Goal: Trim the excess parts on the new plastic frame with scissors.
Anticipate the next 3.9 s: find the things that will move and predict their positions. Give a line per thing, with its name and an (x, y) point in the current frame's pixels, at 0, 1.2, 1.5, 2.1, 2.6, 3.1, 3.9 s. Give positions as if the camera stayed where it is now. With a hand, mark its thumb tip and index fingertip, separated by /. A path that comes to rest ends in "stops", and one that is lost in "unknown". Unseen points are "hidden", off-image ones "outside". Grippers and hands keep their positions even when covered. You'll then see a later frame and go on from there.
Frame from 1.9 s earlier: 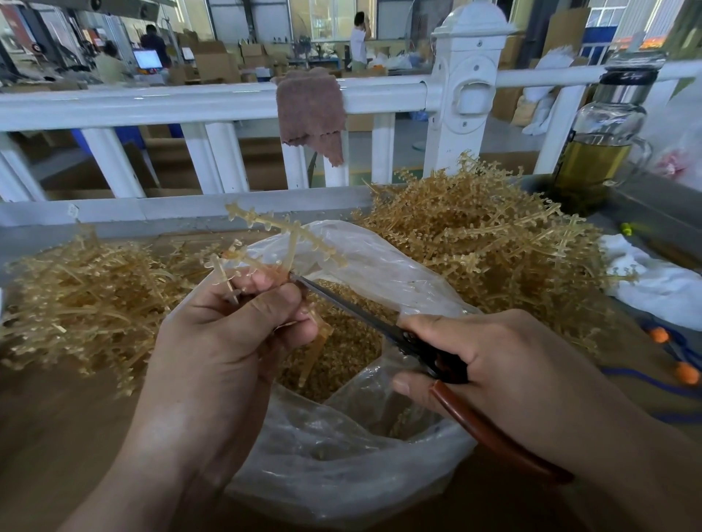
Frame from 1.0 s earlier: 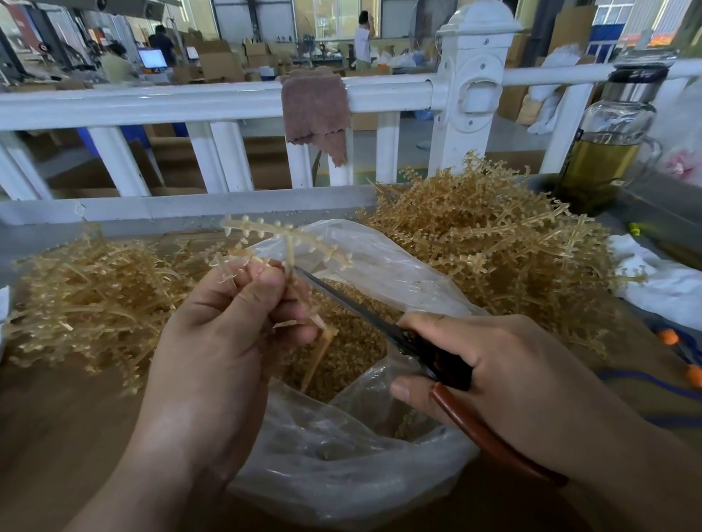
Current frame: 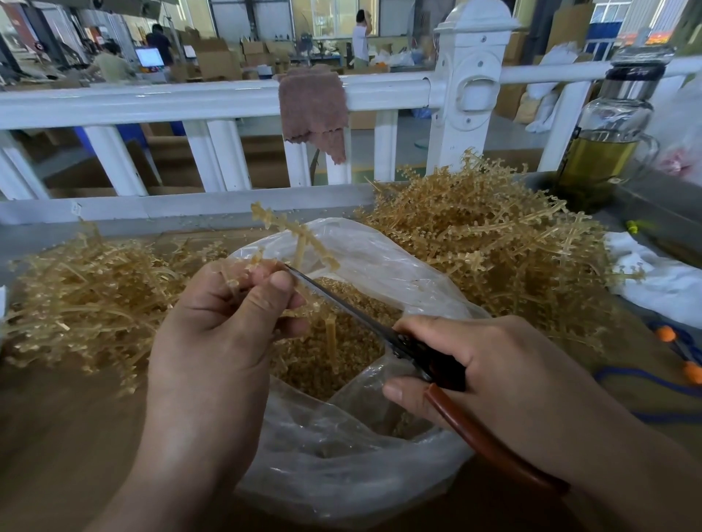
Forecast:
scissors with red-brown handles: (420, 353) (429, 353) (434, 355) (429, 350) (435, 349) (432, 349) (428, 349)
amber branched plastic frame: (294, 269) (300, 269) (302, 269) (313, 296) (315, 306) (311, 304) (317, 317)
left hand: (274, 276)/(281, 279) (286, 280)/(286, 279) (286, 280)/(286, 280) (280, 277)/(293, 292) (288, 278)/(304, 293) (281, 281)/(292, 280) (282, 276)/(300, 277)
right hand: (379, 382)/(402, 362) (395, 382)/(406, 358) (401, 381)/(394, 345) (391, 379)/(404, 348) (409, 381)/(403, 337) (405, 378)/(397, 332) (400, 380)/(395, 328)

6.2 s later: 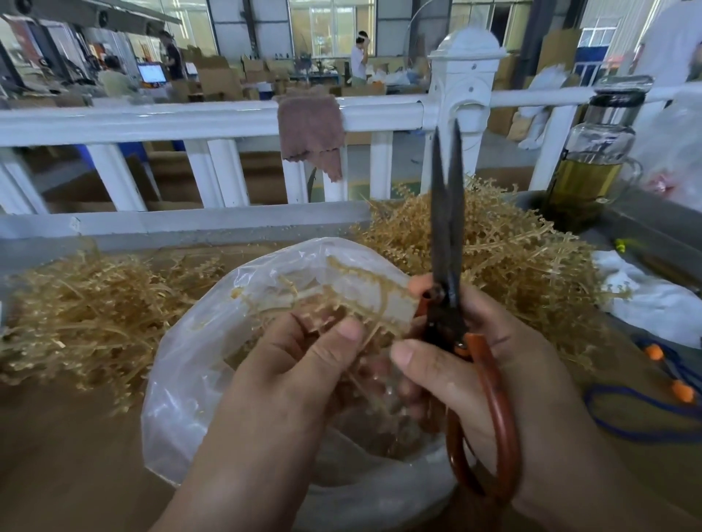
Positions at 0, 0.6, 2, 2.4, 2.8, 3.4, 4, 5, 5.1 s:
scissors with red-brown handles: (448, 327) (444, 330) (422, 363) (424, 361) (426, 361) (428, 364) stops
amber branched plastic frame: (340, 307) (284, 280) (249, 256) (260, 260) (257, 259) (258, 260) (263, 262) stops
left hand: (361, 329)/(367, 321) (300, 308)/(296, 315) (280, 298)/(269, 297) (289, 307)/(274, 304) (295, 306)/(274, 308) (293, 306)/(280, 310) (300, 312)/(274, 306) (301, 315)/(285, 306) (314, 320)/(287, 307)
right hand: (359, 369)/(368, 292) (401, 354)/(389, 293) (392, 408)/(385, 349) (396, 408)/(389, 336) (395, 406)/(394, 334) (404, 400)/(396, 303) (402, 398)/(389, 323) (403, 406)/(386, 331) (401, 406)/(384, 336)

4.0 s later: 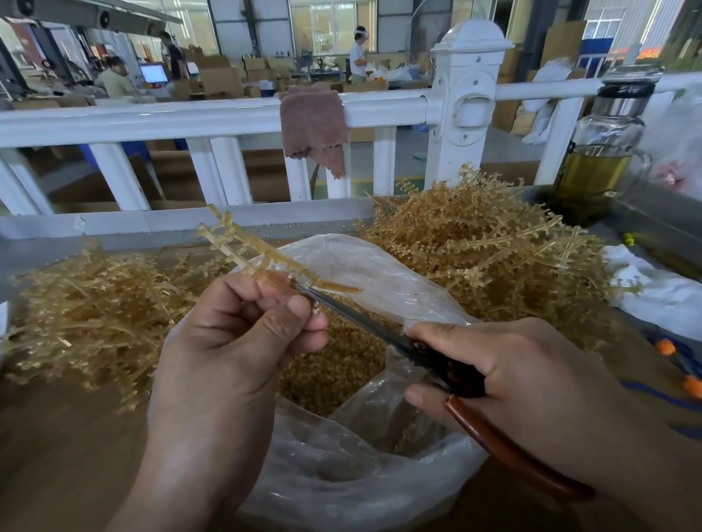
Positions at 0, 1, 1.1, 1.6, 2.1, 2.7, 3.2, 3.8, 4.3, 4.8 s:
scissors with red-brown handles: (438, 362) (438, 366) (438, 366) (433, 368) (431, 372) (428, 370) (430, 369) (426, 373) (426, 365) (429, 366)
amber branched plastic frame: (269, 260) (273, 260) (273, 260) (268, 258) (271, 264) (270, 264) (270, 262) (271, 260) (273, 262) (286, 260)
left hand: (307, 311)/(281, 305) (308, 313)/(292, 305) (321, 318)/(294, 305) (329, 326)/(292, 306) (311, 308)/(296, 308) (310, 306)/(291, 304) (309, 308)/(291, 303) (305, 307)/(291, 304) (293, 298)/(291, 303) (307, 301)/(301, 305)
right hand: (412, 398)/(397, 321) (413, 405)/(393, 330) (411, 406)/(392, 334) (402, 393)/(392, 353) (394, 378)/(372, 336) (402, 402)/(390, 366) (401, 393)/(391, 368) (392, 395)/(384, 374) (405, 395)/(390, 353) (407, 389)/(387, 350)

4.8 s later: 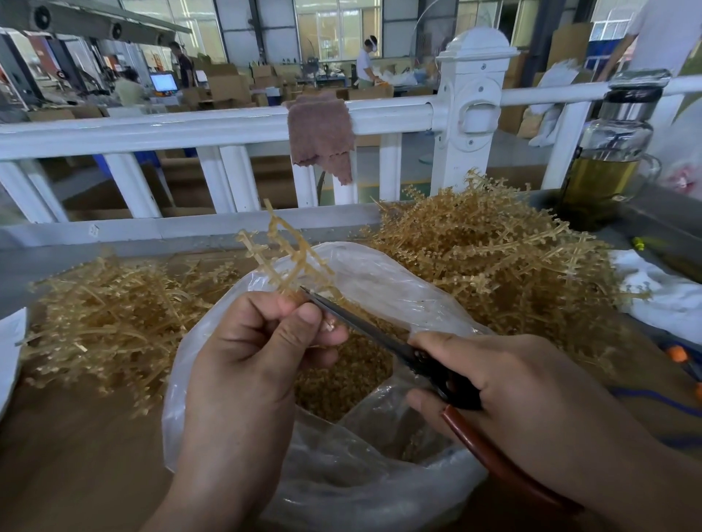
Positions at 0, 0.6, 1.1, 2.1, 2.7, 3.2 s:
amber branched plastic frame: (296, 269) (296, 269) (316, 265) (307, 266) (312, 265) (314, 264)
left hand: (317, 308)/(311, 313) (307, 309)/(309, 314) (290, 299)/(305, 318) (300, 312)/(297, 317) (303, 303)/(296, 313) (294, 309)/(295, 312)
right hand: (415, 396)/(395, 357) (417, 387)/(396, 359) (417, 386)/(405, 369) (402, 400)/(402, 358) (406, 399)/(402, 368) (399, 409)/(406, 374)

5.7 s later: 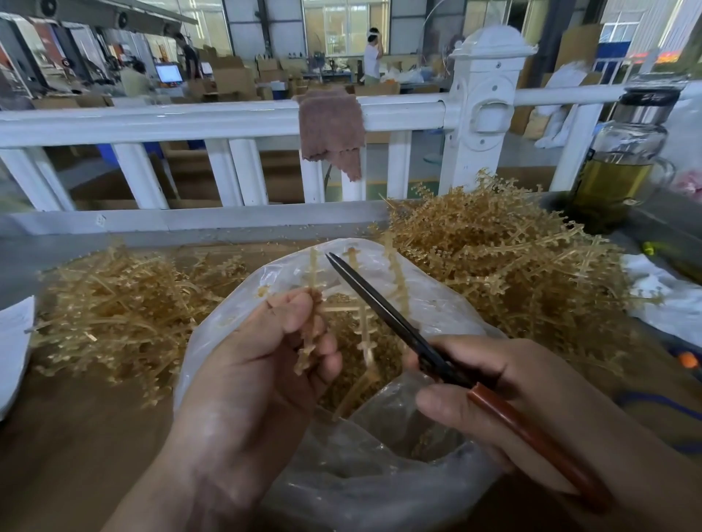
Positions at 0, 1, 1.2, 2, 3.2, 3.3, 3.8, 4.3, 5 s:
amber branched plastic frame: hidden (323, 284) (328, 290) (330, 287) (340, 291) (339, 290) (341, 292) (339, 297) (348, 297)

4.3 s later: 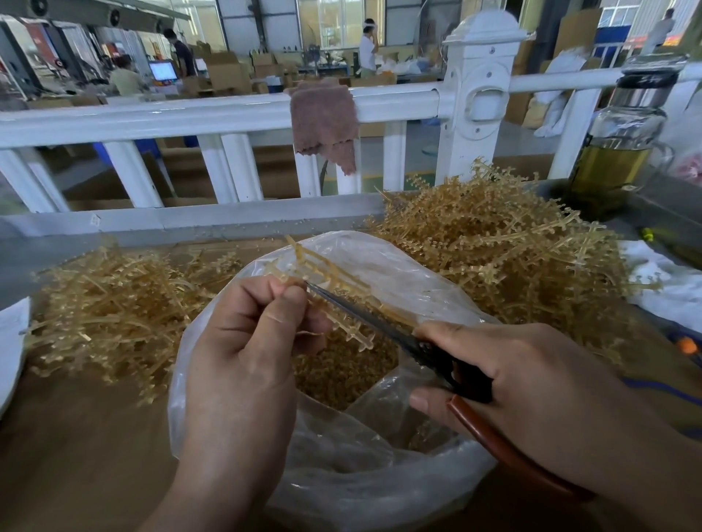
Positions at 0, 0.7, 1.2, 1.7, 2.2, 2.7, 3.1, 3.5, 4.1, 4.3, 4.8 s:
amber branched plastic frame: (329, 289) (338, 289) (336, 294) (338, 291) (335, 302) (341, 295) (345, 295) stops
left hand: (290, 292)/(308, 304) (298, 294)/(314, 306) (297, 295)/(312, 307) (302, 296)/(314, 307) (298, 289)/(312, 312) (301, 298)/(319, 310) (309, 294)/(323, 308) (322, 289)/(328, 311) (298, 291)/(317, 303) (298, 293)/(320, 302) (316, 289)/(324, 307)
right hand: (420, 400)/(413, 337) (426, 391)/(409, 341) (415, 393)/(407, 347) (418, 394)/(410, 357) (420, 398)/(404, 339) (413, 403)/(411, 336) (414, 404)/(406, 336) (416, 398)/(410, 334) (415, 408)/(401, 351) (416, 412)/(398, 346) (415, 401)/(407, 346)

